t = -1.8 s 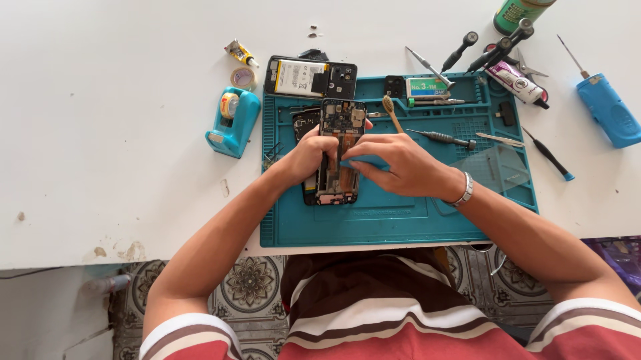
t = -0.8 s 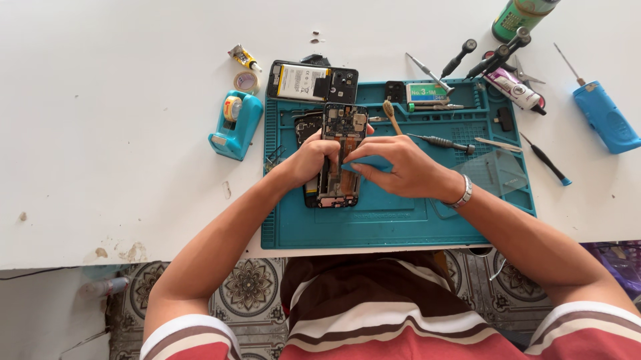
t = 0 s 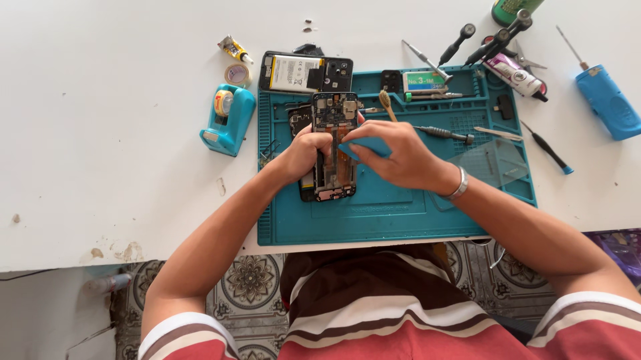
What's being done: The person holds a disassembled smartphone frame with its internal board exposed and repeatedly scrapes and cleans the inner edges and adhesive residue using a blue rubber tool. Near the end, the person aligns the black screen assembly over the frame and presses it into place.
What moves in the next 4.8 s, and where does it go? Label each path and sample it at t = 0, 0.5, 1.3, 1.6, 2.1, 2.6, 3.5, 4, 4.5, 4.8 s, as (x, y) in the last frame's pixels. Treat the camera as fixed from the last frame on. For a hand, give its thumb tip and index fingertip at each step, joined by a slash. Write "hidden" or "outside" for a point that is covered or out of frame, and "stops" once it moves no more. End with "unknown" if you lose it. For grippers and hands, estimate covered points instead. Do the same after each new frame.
blue scraper tool: (365, 148) (364, 155) (365, 150) (364, 155) (364, 156) (362, 156) (364, 157) (362, 164) (360, 174) (359, 175)
left hand: (327, 142)/(329, 151) (330, 146)/(356, 131) (331, 142)/(338, 148) (330, 144)/(333, 150) (330, 145)/(335, 149) (329, 143)/(348, 137) (333, 142)/(354, 128) (331, 146)/(361, 126) stops
right hand: (352, 153)/(347, 141) (353, 162)/(346, 153) (355, 157)/(348, 148) (354, 163)/(346, 154) (354, 161)/(347, 152) (351, 163)/(344, 154) (353, 167)/(349, 158) (353, 175)/(354, 165) (352, 185)/(354, 177) (350, 185)/(360, 179)

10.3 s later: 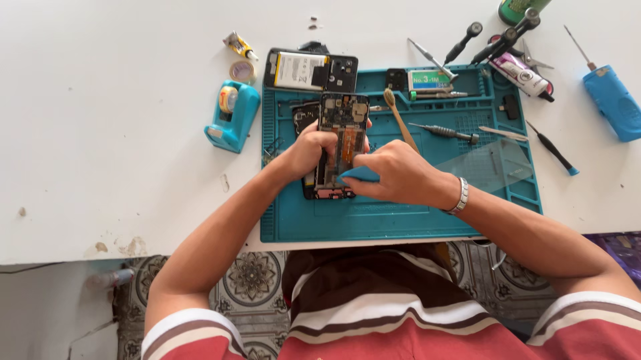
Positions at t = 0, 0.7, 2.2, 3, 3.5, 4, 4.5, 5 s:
blue scraper tool: (359, 175) (363, 165) (360, 167) (355, 174) (352, 178) (358, 168) (347, 175) (343, 171)
left hand: (333, 147)/(366, 126) (337, 146)/(366, 126) (332, 147)/(361, 129) (336, 147)/(367, 129) (337, 146)/(368, 129) (334, 146)/(367, 128) (329, 148)/(358, 131) (321, 150)/(353, 130)
right hand: (349, 184)/(367, 175) (352, 178)/(361, 166) (354, 183)/(345, 160) (356, 187)/(343, 165) (354, 185)/(344, 165) (355, 184)/(343, 163) (351, 184)/(338, 164) (343, 183)/(329, 163)

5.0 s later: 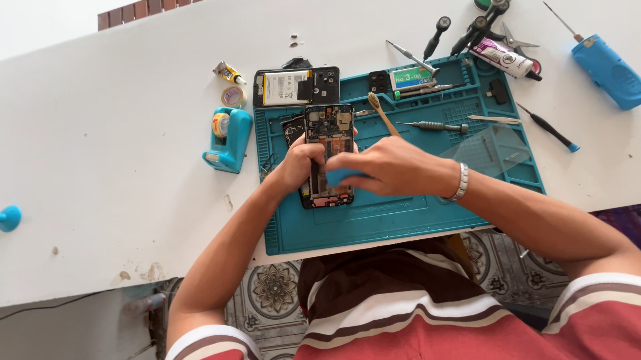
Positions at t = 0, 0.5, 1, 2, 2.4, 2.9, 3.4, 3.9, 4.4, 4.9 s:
blue scraper tool: (345, 176) (343, 179) (343, 186) (351, 173) (349, 175) (347, 177) (348, 175) (356, 168) stops
left hand: (321, 158)/(351, 135) (322, 157)/(350, 137) (323, 158)/(353, 135) (324, 157)/(353, 133) (324, 156)/(352, 135) (325, 155)/(352, 137) (323, 155)/(348, 139) (326, 153)/(353, 135) (327, 154)/(349, 139) (327, 153)/(342, 147)
right hand: (346, 188)/(329, 170) (344, 190)/(328, 172) (347, 195)/(331, 177) (351, 188)/(335, 167) (348, 190)/(335, 170) (347, 192)/(336, 169) (348, 188)/(340, 163) stops

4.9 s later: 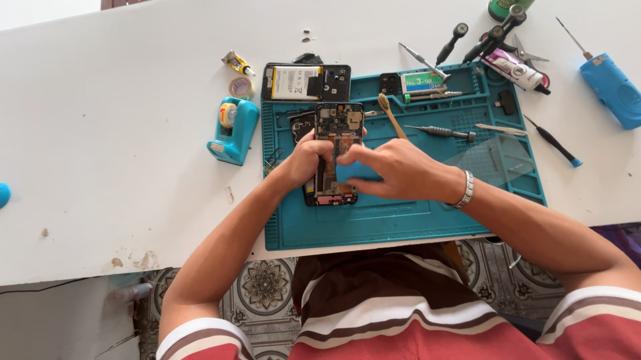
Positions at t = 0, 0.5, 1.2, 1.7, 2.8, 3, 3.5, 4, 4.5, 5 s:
blue scraper tool: (356, 172) (357, 166) (354, 170) (357, 165) (361, 150) (364, 148) (362, 153) (363, 154) (360, 164) (359, 157)
left hand: (328, 152)/(344, 147) (329, 151)/(341, 149) (329, 149)/(336, 151) (327, 149)/(338, 144) (331, 149)/(332, 150) stops
right hand: (352, 183)/(345, 160) (354, 179)/(345, 157) (353, 182)/(343, 159) (352, 177)/(344, 154) (356, 164)/(350, 140) (357, 164)/(350, 139) (356, 166)/(349, 143) (357, 168)/(350, 144) (353, 177)/(346, 154) (352, 175)/(345, 150)

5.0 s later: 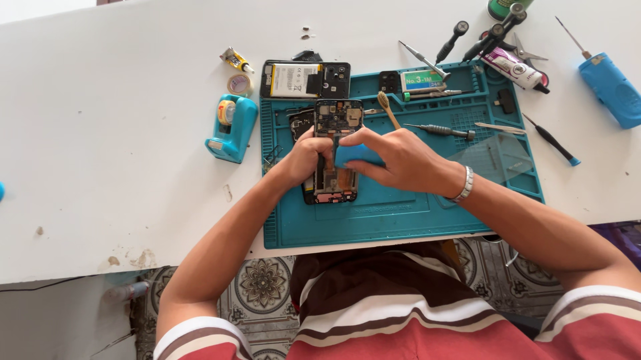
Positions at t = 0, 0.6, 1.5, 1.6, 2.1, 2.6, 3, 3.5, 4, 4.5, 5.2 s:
blue scraper tool: (358, 155) (354, 161) (356, 159) (351, 177) (382, 122) (370, 140) (381, 127) (381, 124) (378, 130) stops
left hand: (329, 146)/(333, 146) (327, 150)/(342, 147) (330, 150)/(344, 153) (325, 153)/(349, 141) (330, 152)/(355, 149) (333, 150)/(352, 151) (332, 154)/(360, 148) (346, 140)/(362, 146) (343, 139)/(360, 146) stops
right hand: (351, 173)/(344, 149) (346, 176)/(337, 154) (348, 177)/(339, 155) (350, 187)/(338, 166) (368, 137)/(365, 111) (364, 149)/(355, 124) (370, 139)/(364, 115) (369, 137)/(365, 112) (367, 140)/(364, 116) stops

